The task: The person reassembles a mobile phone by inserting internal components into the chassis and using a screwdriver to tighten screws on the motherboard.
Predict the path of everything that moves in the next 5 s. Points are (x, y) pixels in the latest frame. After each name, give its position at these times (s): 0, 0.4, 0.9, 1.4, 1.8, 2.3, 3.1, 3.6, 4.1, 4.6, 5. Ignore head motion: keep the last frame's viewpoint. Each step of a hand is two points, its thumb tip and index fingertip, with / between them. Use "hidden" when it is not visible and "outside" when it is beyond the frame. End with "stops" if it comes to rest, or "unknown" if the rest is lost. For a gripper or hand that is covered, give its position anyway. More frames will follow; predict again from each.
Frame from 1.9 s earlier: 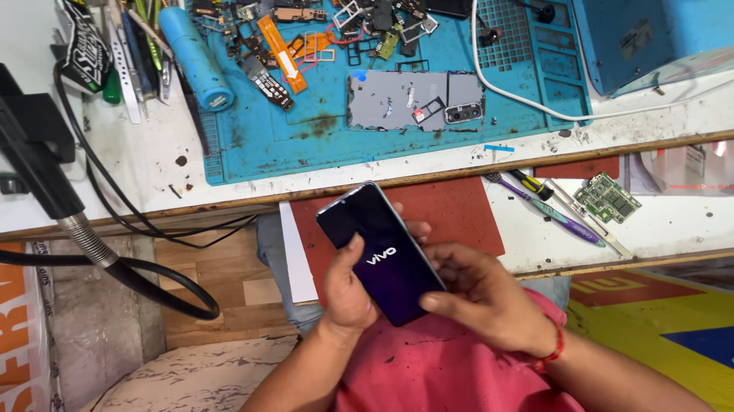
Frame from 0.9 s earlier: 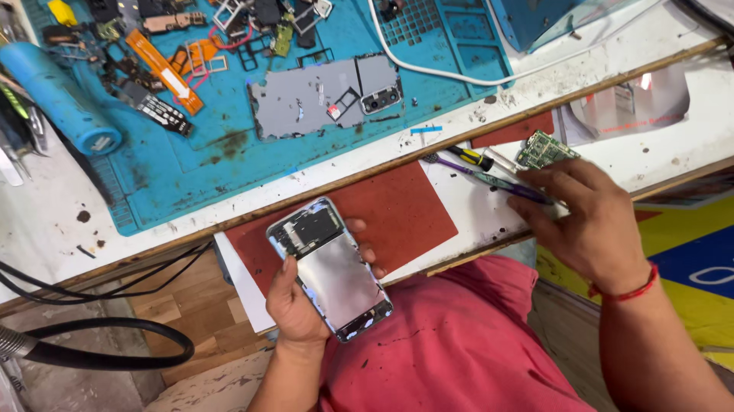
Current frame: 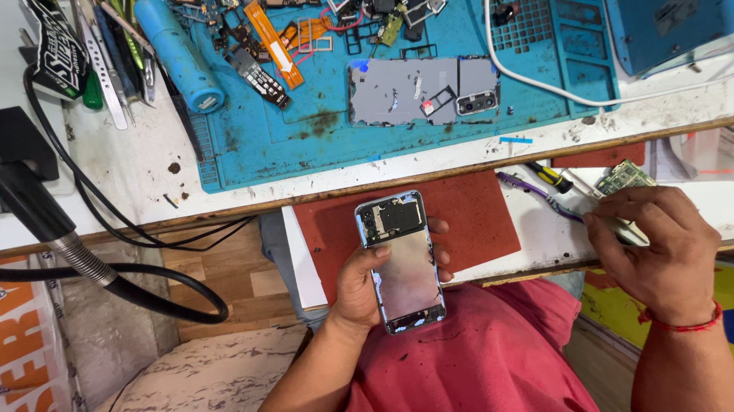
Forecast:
Vivo smartphone with back cover removed: (400, 262) (397, 258) (403, 255) (417, 271) (400, 278) (386, 273) (381, 275) (406, 302) (418, 305) (425, 305) (424, 306)
black and yellow screwdriver: (552, 177) (552, 177) (552, 177) (569, 194) (689, 199) (452, 55) (413, 78) hidden hidden hidden hidden
small green circuit board: (625, 182) (624, 185) (636, 186) (625, 195) (613, 205) stops
left hand: (382, 248)/(428, 213) (379, 247)/(424, 213) (383, 242)/(430, 213) (403, 254)/(455, 235) (386, 259)/(437, 236) (348, 236)/(423, 230) (331, 234)/(404, 218) (356, 264)/(431, 247) (361, 262)/(442, 260) (370, 255)/(444, 263) (374, 248)/(442, 256)
right hand: (594, 217)/(605, 211) (645, 199)/(649, 195) (646, 221)/(648, 203) (579, 211)/(588, 184) (713, 225)/(728, 212) (424, 71)/(427, 64) (389, 86)/(397, 82) (459, 255)/(453, 245) (465, 252)/(463, 248) (464, 258)/(455, 248) (464, 269)/(444, 252)

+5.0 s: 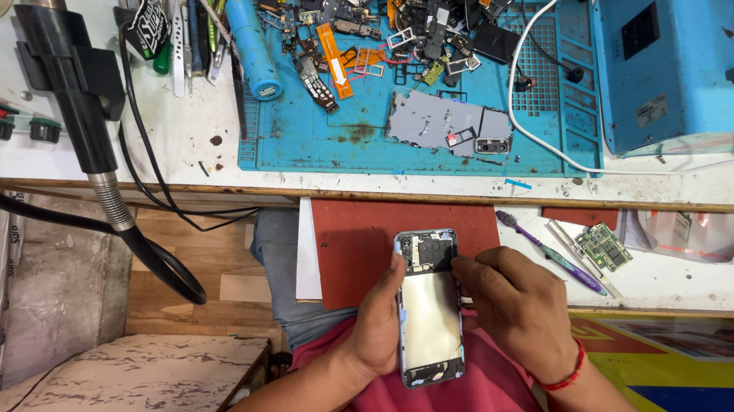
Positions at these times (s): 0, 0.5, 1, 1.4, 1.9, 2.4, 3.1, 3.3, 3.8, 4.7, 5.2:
Vivo smartphone with back cover removed: (429, 308) (428, 307) (412, 277) (414, 276) (428, 295) (421, 301) (425, 314) (424, 314) (426, 317) (431, 323) (429, 325)
black and yellow screwdriver: hidden (556, 257) (523, 245) (490, 265) (453, 321) (478, 312) (545, 265) (542, 279) (539, 280) (533, 310) (507, 299)
left hand: (394, 248)/(451, 267) (386, 243)/(458, 249) (369, 226)/(439, 229) (372, 236)/(430, 217) (397, 301)/(430, 223) (376, 281)/(417, 225) (363, 259)/(432, 233) (364, 260)/(433, 233) unknown
right hand: (468, 283)/(456, 262) (540, 274)/(535, 234) (510, 252)/(559, 236) (477, 272)/(480, 255) (454, 305)/(437, 274) (454, 308)/(449, 281) (526, 269)/(606, 247) (512, 274)/(588, 253) (508, 278)/(592, 259) (487, 310)/(546, 303) (532, 330)/(525, 305)

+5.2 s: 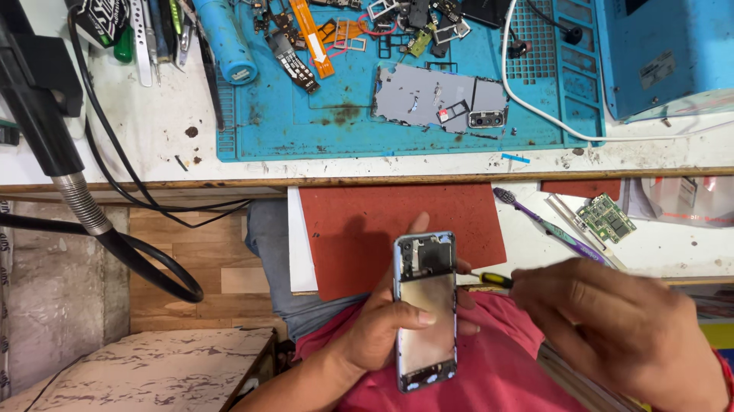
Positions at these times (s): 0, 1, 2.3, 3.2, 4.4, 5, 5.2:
Vivo smartphone with back cover removed: (425, 311) (410, 318) (395, 272) (392, 276) (420, 310) (420, 318) (422, 311)
black and yellow screwdriver: (505, 282) (489, 293) (473, 119) (426, 82) (425, 263) (462, 271) (528, 269)
left hand: (423, 317)/(425, 219) (412, 316)/(421, 233) (373, 246)/(402, 194) (338, 222)/(402, 195) (388, 254)/(453, 250) (377, 249)/(454, 267) (371, 240)/(450, 230)
right hand: (531, 313)/(524, 286) (517, 323)/(514, 297) (452, 125)/(454, 116) (427, 86)/(430, 79) (420, 255)/(408, 243) (436, 266)/(421, 244) (514, 260)/(488, 241)

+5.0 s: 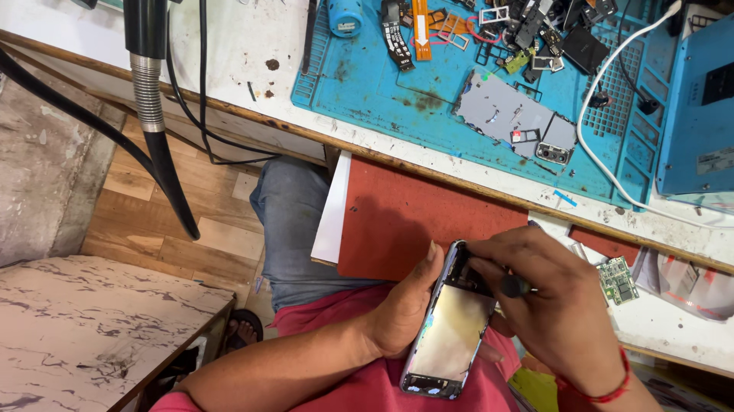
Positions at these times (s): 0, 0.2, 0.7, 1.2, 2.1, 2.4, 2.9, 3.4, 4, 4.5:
black and yellow screwdriver: (513, 286) (603, 297) (572, 264) (549, 281) (543, 280) (549, 282) stops
left hand: (430, 242)/(493, 281) (422, 232)/(494, 247) (416, 233)/(486, 253) (419, 234)/(487, 254) (422, 234)/(489, 253) (423, 235)/(491, 255) stops
right hand: (484, 275)/(479, 250) (597, 285)/(560, 263) (554, 258)/(664, 264) (522, 267)/(609, 296) (516, 272)/(575, 269) (520, 267)/(601, 281) (518, 268)/(607, 295) (522, 268)/(613, 299) (509, 277)/(580, 266) (522, 270)/(596, 278)

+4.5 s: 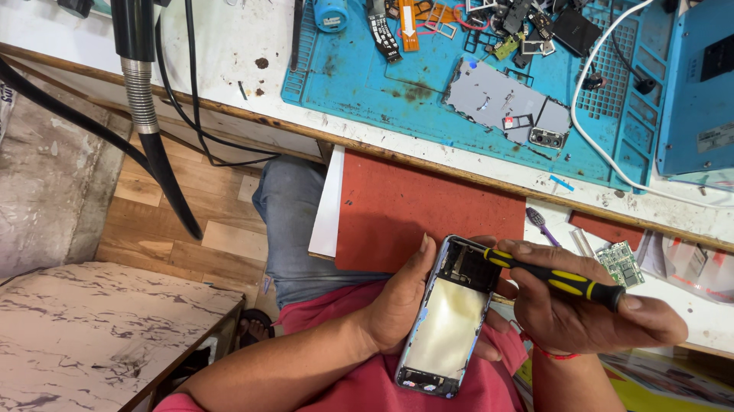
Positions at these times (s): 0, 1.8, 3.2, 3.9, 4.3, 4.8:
Vivo smartphone with back cover removed: (447, 317) (447, 261) (419, 262) (413, 253) stops
black and yellow screwdriver: (547, 275) hidden (518, 78) (508, 89) (516, 99) (491, 92)
left hand: (419, 233)/(488, 248) (447, 261)/(488, 223) (387, 208)/(433, 177) (370, 192)/(431, 170) stops
right hand: (517, 260)/(590, 265) (498, 278)/(501, 274) (498, 84)/(506, 85) (501, 81)/(504, 87) (494, 98)/(497, 99) (479, 97)/(500, 97)

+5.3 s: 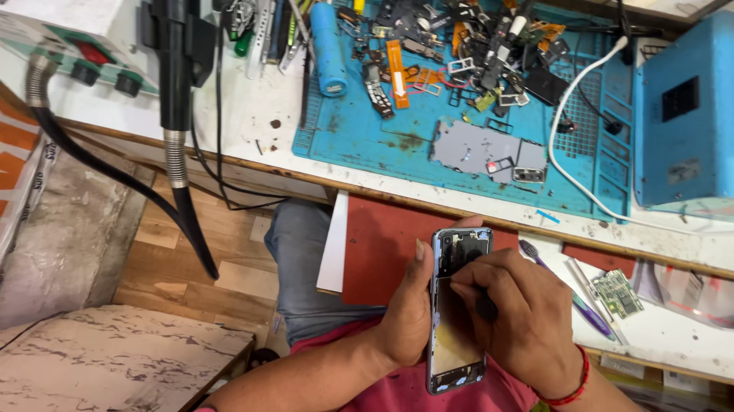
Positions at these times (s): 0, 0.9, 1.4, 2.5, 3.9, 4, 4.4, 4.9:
Vivo smartphone with back cover removed: (458, 310) (476, 319) (471, 324) stops
black and yellow screwdriver: (486, 308) (500, 327) (607, 331) (565, 302) (554, 300) stops
left hand: (419, 241)/(477, 225) (442, 244)/(500, 236) (431, 239)/(502, 256) (423, 238)/(501, 253) stops
right hand: (459, 285)/(467, 274) (478, 298)/(467, 271) (550, 304)/(548, 293) (541, 295)/(630, 308) (531, 299)/(616, 306) (533, 308)/(596, 286) (536, 300)/(616, 309) (529, 295)/(616, 314)

